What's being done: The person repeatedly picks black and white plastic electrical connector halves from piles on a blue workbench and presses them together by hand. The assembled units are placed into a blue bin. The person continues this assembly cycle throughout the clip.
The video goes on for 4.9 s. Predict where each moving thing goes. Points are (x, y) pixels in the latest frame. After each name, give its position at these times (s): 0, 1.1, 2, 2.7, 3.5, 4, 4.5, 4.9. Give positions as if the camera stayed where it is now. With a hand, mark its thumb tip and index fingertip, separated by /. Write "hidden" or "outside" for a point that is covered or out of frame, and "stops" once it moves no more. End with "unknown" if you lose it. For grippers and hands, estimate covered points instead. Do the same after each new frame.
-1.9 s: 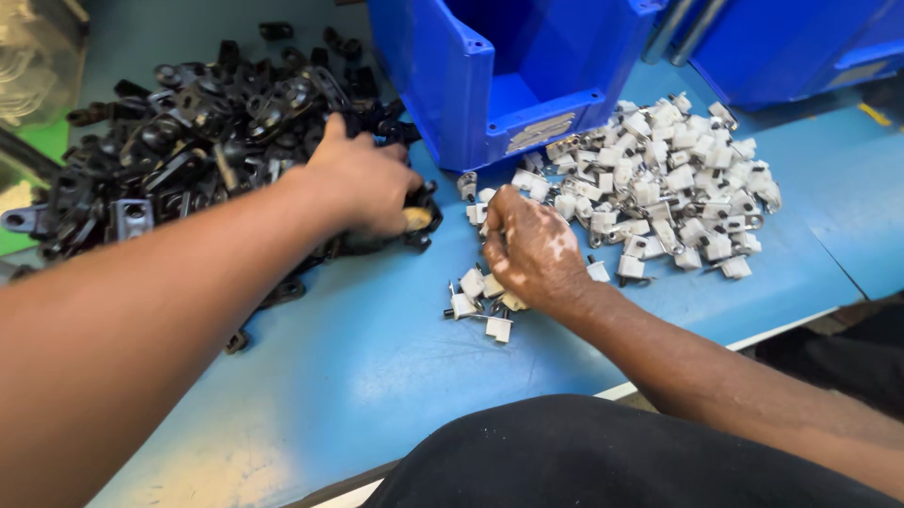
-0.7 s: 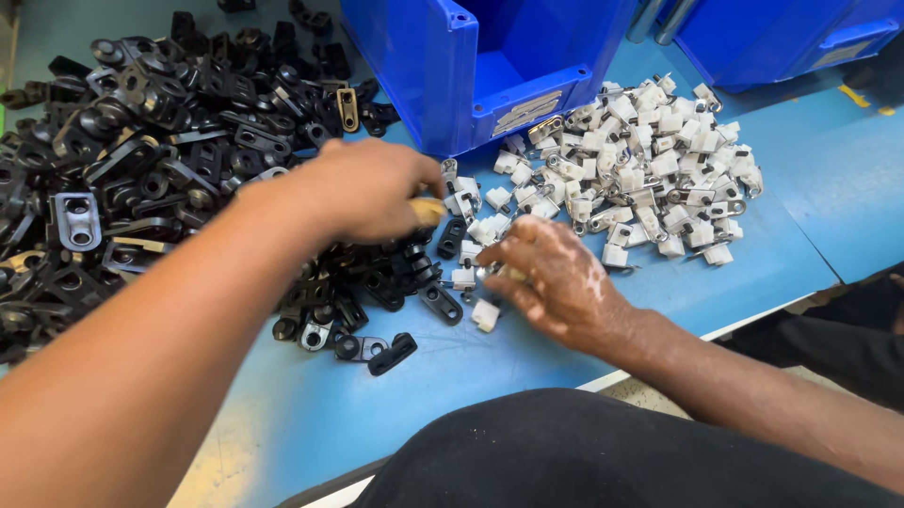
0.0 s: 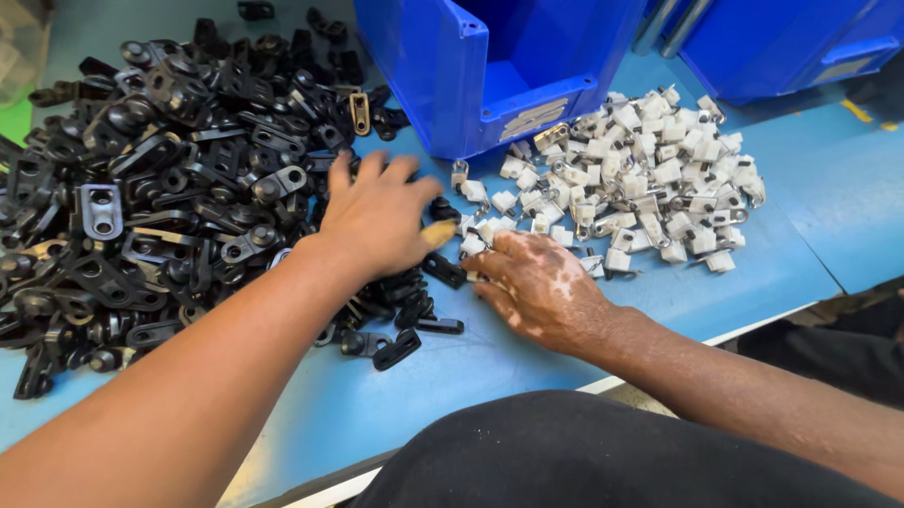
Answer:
white connector half with metal tab: hidden hidden hidden hidden (507, 243) (496, 217) (505, 242) (524, 296)
handful of black connector halves: hidden hidden hidden hidden hidden hidden (366, 135) (336, 190)
left hand: (455, 226)/(444, 182) (378, 172)/(363, 159) (405, 255)/(404, 218) (449, 283)/(433, 253) (345, 83)/(339, 92) (346, 52)/(337, 56) (389, 156)/(369, 133) (360, 204)/(338, 165)
right hand: (480, 290)/(471, 265) (508, 233)/(504, 203) (513, 304)/(498, 276) (518, 225)/(527, 203) (503, 248)/(508, 237) (506, 223)/(503, 220) (505, 261)/(502, 249) (491, 304)/(487, 283)

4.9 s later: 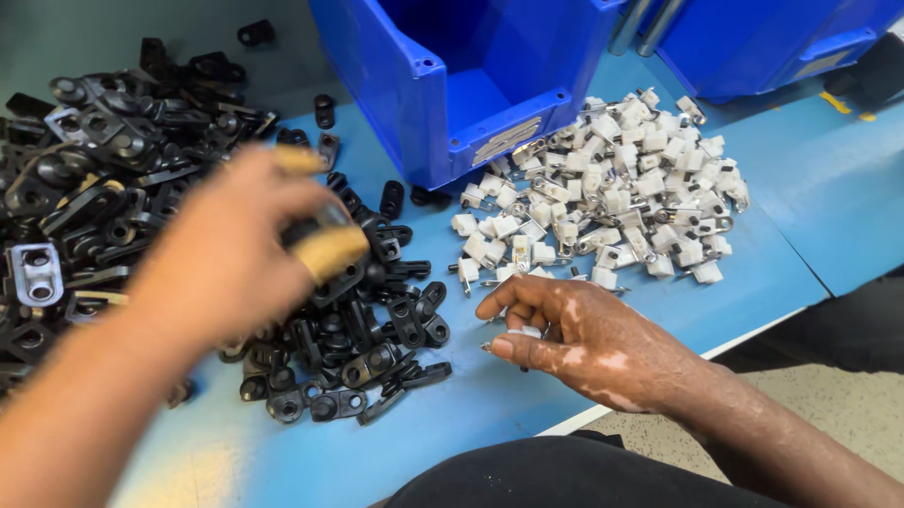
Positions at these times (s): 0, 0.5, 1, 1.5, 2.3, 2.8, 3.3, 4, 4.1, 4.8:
black oblong connector half: hidden hidden hidden hidden (249, 465) (304, 430) (366, 349) (324, 373) (278, 402) (219, 394)
white connector half with metal tab: (523, 334) (483, 308) (448, 286) (417, 266) (442, 401) (490, 364) (498, 307) (362, 319) (301, 334) (176, 359)
handful of black connector halves: (322, 233) (189, 125) (378, 196) hidden hidden hidden hidden hidden hidden hidden
left hand: (349, 247)/(323, 206) (211, 138)/(178, 108) (389, 220)/(393, 175) (142, 401)/(120, 384) (288, 456)/(264, 409) (286, 442)/(281, 385) (328, 347)/(352, 312) (263, 377)/(294, 340) (207, 417)/(250, 378) (143, 434)/(162, 371)
right hand: (490, 348)/(483, 318) (376, 295)/(384, 241) (387, 265)/(392, 237) (395, 263)/(409, 228) (416, 419)/(425, 404) (475, 391)/(481, 372) (499, 326)/(486, 292) (374, 339)/(353, 289) (315, 356)/(291, 288) (199, 388)/(172, 340)

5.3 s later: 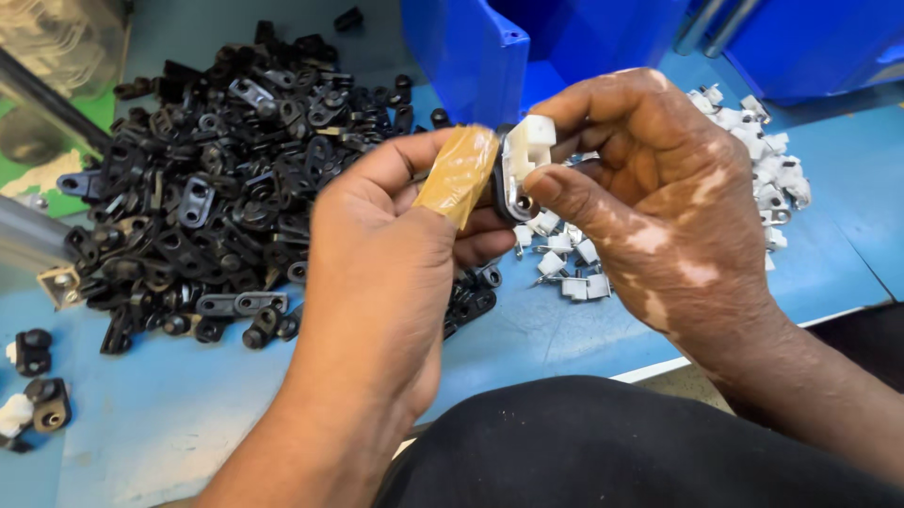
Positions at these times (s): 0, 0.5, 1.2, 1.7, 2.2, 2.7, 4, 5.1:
black oblong connector half: (506, 176) hidden hidden hidden hidden hidden hidden outside
white connector half with metal tab: (531, 145) (579, 135) (590, 134) (514, 119) (483, 203) (450, 222) hidden outside
left hand: (468, 182)/(477, 162) (523, 168)/(520, 143) (489, 158)/(472, 117) (439, 148)/(420, 114) (430, 164)/(426, 120) (393, 237)/(374, 172) outside (248, 331)/(196, 304)
right hand: (531, 175)/(543, 107) (563, 180)/(606, 117) (538, 154)/(544, 128) (493, 149)/(492, 113) (441, 266)/(494, 180) (409, 290)/(467, 196) (266, 260)/(234, 186) (275, 277)/(217, 195)

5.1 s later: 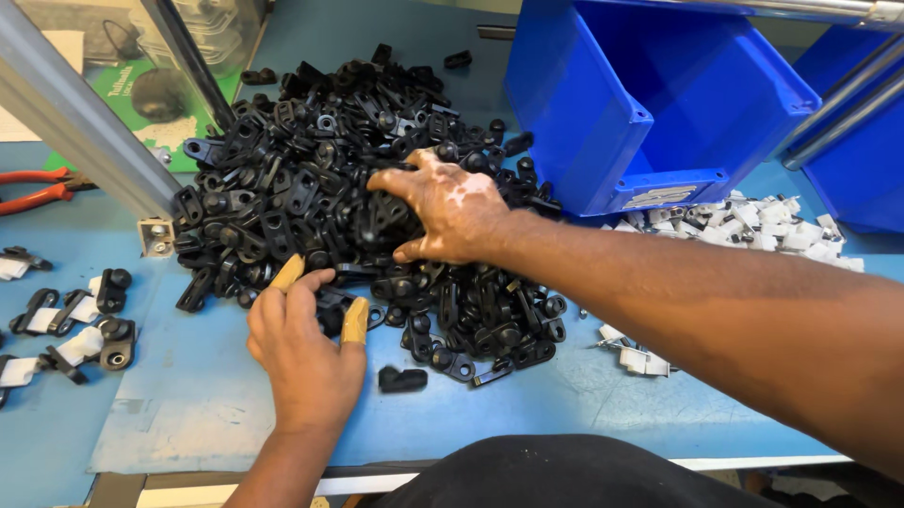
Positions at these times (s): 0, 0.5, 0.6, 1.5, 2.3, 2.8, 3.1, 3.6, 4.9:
handful of black connector halves: (387, 216) (406, 178) (408, 168) (472, 70) outside outside outside stops
left hand: (363, 310)/(328, 273) (376, 299)/(342, 265) (374, 296)/(338, 263) (374, 300)/(337, 265) (370, 281)/(341, 270) (379, 260)/(360, 237) (366, 290)/(347, 268) (413, 323)/(395, 280) (539, 322)/(527, 309)
right hand: (397, 266)/(369, 181) (414, 216)/(392, 162) (415, 200)/(384, 147) (452, 109)/(447, 46) outside outside outside (885, 339)/(886, 333) (703, 329)/(690, 298)

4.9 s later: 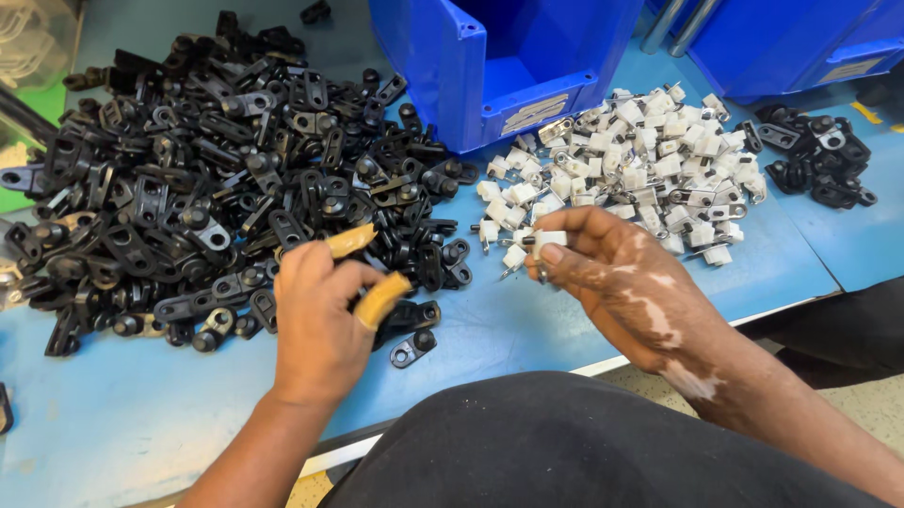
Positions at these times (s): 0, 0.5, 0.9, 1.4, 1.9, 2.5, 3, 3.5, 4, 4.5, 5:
black oblong connector half: (370, 271) (422, 270) (440, 264) (445, 281) (475, 256) (469, 228) (487, 190) (482, 221) (465, 192) (460, 150) (460, 122)
white connector half with metal tab: (548, 244) (475, 264) (474, 261) (476, 273) (512, 213) (502, 220) (493, 150) (507, 178) (520, 157) (512, 137) (480, 169)
left hand: (398, 287)/(380, 277) (395, 251)/(387, 240) (414, 265)/(425, 239) (417, 267)/(438, 247) (439, 244)/(467, 222) (443, 225)/(470, 234) (463, 205)/(460, 136) (479, 163)/(467, 122) (434, 171)/(442, 152) (431, 112)/(416, 70) (428, 169)/(411, 130)
right hand: (547, 252)/(540, 223) (467, 279)/(456, 258) (470, 284)/(458, 267) (482, 289)/(466, 269) (513, 239)/(511, 195) (517, 239)/(506, 202) (500, 171)/(494, 133) (497, 213)/(526, 153) (485, 200)/(518, 119) (470, 148)/(484, 121) (470, 207)/(491, 157)

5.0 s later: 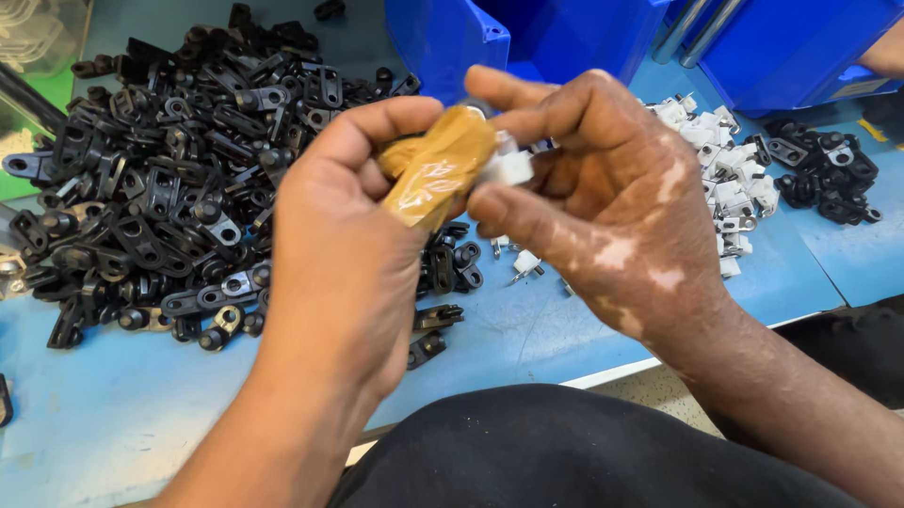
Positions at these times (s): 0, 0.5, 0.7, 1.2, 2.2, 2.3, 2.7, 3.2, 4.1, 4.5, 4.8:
black oblong connector half: (477, 119) (521, 156) (523, 159) (512, 119) (494, 49) stops
white connector half with metal tab: (508, 165) (530, 182) (516, 195) (538, 242) (596, 40) stops
left hand: (451, 163)/(435, 124) (478, 151)/(468, 100) (498, 152)/(486, 103) (441, 295)/(430, 260) (479, 324)/(471, 288) (454, 340)/(443, 300) (476, 326)/(491, 287) (514, 282)/(514, 243) (482, 231)/(496, 212) (504, 274)/(505, 242) (523, 317)/(538, 296)
right hand: (496, 204)/(519, 153) (489, 239)/(551, 163) (483, 235)/(552, 156) (535, 235)/(539, 206) (519, 225)/(505, 190) (513, 237)/(505, 203) (515, 237)/(501, 223) (549, 231)/(527, 205) (550, 254)/(551, 222) (528, 286)/(521, 246) (569, 253)/(546, 244)

